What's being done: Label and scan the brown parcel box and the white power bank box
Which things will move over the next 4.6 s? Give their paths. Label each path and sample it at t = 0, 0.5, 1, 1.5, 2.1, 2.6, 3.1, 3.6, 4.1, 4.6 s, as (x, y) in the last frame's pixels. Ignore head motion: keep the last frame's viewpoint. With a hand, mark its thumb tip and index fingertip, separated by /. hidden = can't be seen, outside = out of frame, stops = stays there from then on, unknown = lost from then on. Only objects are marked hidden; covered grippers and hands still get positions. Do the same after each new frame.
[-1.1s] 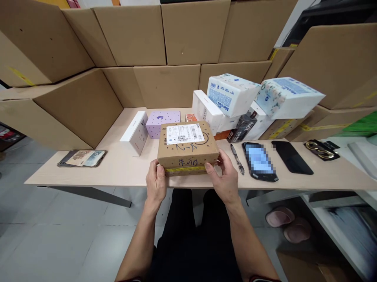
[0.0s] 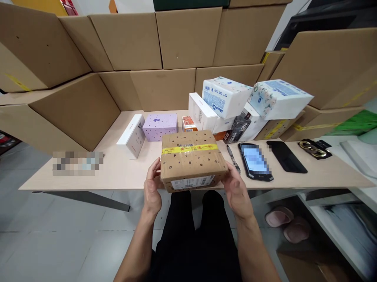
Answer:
brown printed parcel box: (192, 160) (185, 157) (184, 156) (184, 153) stops
black and clear pen: (233, 158) (233, 158) (229, 152) (227, 164) (259, 166) (253, 144) (228, 133) (226, 133) (237, 137) (225, 163)
left hand: (149, 181)/(159, 161) (165, 181)/(154, 169) (173, 178)/(165, 166) (196, 169)/(198, 159) (196, 168)/(197, 159) (197, 167)/(196, 159) (198, 166)/(197, 159) (198, 166)/(197, 159) (198, 165)/(197, 159) (198, 161)/(197, 154)
right hand: (228, 180)/(218, 160) (208, 173)/(209, 163) (228, 159)/(227, 155) (226, 162)/(224, 153) (262, 158)/(250, 155) (225, 138)/(222, 140) (209, 133)/(209, 144) (206, 134)/(207, 146) (217, 133)/(214, 142) (231, 161)/(224, 154)

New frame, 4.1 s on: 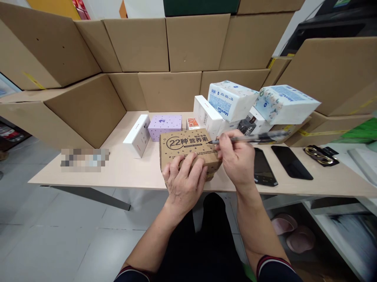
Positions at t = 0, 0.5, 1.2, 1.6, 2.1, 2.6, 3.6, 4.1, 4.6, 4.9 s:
black and clear pen: (247, 139) (229, 165) (226, 164) stops
rugged black handheld scanner: (263, 168) (263, 168) (260, 163) (260, 170) (234, 174) (215, 169) (216, 167) (219, 166) (275, 181) (280, 176)
left hand: (203, 166)/(202, 160) (203, 162)/(203, 155) (202, 164)/(202, 155) (203, 164)/(201, 156) (200, 165)/(199, 152) (199, 163)/(198, 150) (199, 163)/(198, 150) (199, 163)/(199, 149) (200, 164)/(203, 152) (200, 163)/(202, 154)
right hand: (224, 135)/(220, 144) (235, 164)/(228, 156) (245, 171)/(268, 162) (250, 177)/(269, 167) (220, 185)/(244, 167) (208, 181)/(228, 165) (208, 181)/(231, 163) (209, 181)/(232, 163) (260, 190)/(288, 180) (268, 182)/(291, 176)

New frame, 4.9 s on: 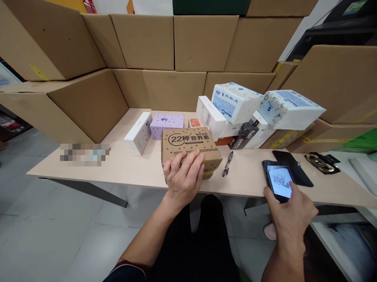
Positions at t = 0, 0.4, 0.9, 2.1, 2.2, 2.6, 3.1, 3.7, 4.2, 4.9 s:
brown printed parcel box: (191, 153) (190, 153) (190, 152) (165, 166) (164, 165) (116, 157) (125, 132) (134, 127) stops
white power bank box: (138, 133) (138, 133) (138, 133) (129, 133) (128, 133) (135, 75) (207, 143) (191, 166) (190, 169) (185, 174)
rugged black handheld scanner: (280, 181) (277, 174) stops
left hand: (201, 164)/(203, 155) (200, 164)/(203, 154) (174, 170)/(159, 147) (157, 194)/(138, 174) (157, 194)/(137, 174) (124, 179)/(94, 164) (128, 141)/(109, 127) (143, 163)/(144, 156) (173, 189)/(171, 178) (167, 185)/(161, 173)
right hand: (268, 187)/(291, 181) (260, 179)/(283, 174) (203, 176)/(212, 158) unknown

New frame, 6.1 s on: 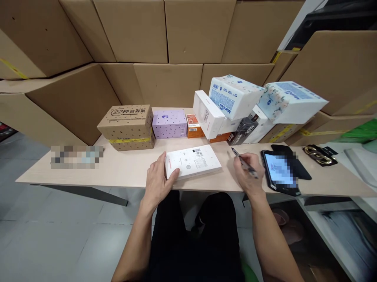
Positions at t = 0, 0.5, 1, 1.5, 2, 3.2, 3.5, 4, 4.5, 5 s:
white power bank box: (193, 162) (203, 170) (202, 169) (202, 169) (203, 169) (203, 162) (204, 163) (196, 165) stops
black and clear pen: (244, 162) (219, 152) (212, 154) (211, 154) (211, 154) (230, 162) stops
rugged black handheld scanner: (280, 172) (280, 172) (280, 172) (280, 172) (280, 172) (277, 168) (272, 167) (209, 168) (203, 166) (203, 165)
left hand: (177, 169)/(166, 152) (190, 170)/(193, 166) (193, 171)/(198, 166) (193, 171)/(198, 167) (194, 171)/(198, 166) (184, 167)/(189, 163) (186, 168)/(191, 166) (184, 168)/(190, 165) (186, 169)/(190, 160) (186, 170)/(191, 160)
right hand: (236, 158)/(239, 157) (202, 152)/(203, 150) (196, 154)/(199, 159) (196, 155)/(199, 160) (196, 154)/(199, 159) (260, 172)/(294, 168) (261, 174)/(289, 168) (206, 182)/(224, 166) (198, 180)/(211, 165) (198, 180)/(210, 165)

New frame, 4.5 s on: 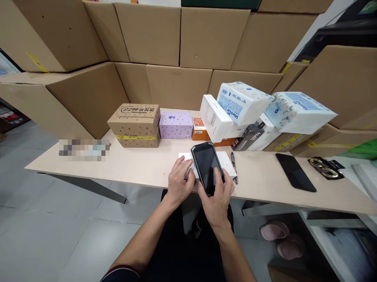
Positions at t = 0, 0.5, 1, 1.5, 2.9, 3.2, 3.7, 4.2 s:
white power bank box: (199, 166) (199, 166) (199, 166) (199, 166) (209, 164) (208, 164) (165, 168) (135, 157)
rugged black handheld scanner: (208, 168) (207, 167) (207, 166) (207, 166) (271, 182) (275, 179) (280, 184) (280, 184)
left hand: (189, 170)/(194, 161) (190, 171)/(196, 161) (190, 172)/(196, 161) (190, 172)/(196, 161) (198, 173)/(195, 157) (196, 179)/(196, 161) (152, 182)/(154, 165) (121, 168)/(119, 158)
right hand: (201, 181)/(215, 167) (201, 182)/(214, 167) (201, 182)/(214, 166) (200, 181)/(215, 166) (261, 190)/(287, 182) (266, 185)/(287, 180) (187, 184)/(188, 173) (156, 176)/(156, 160)

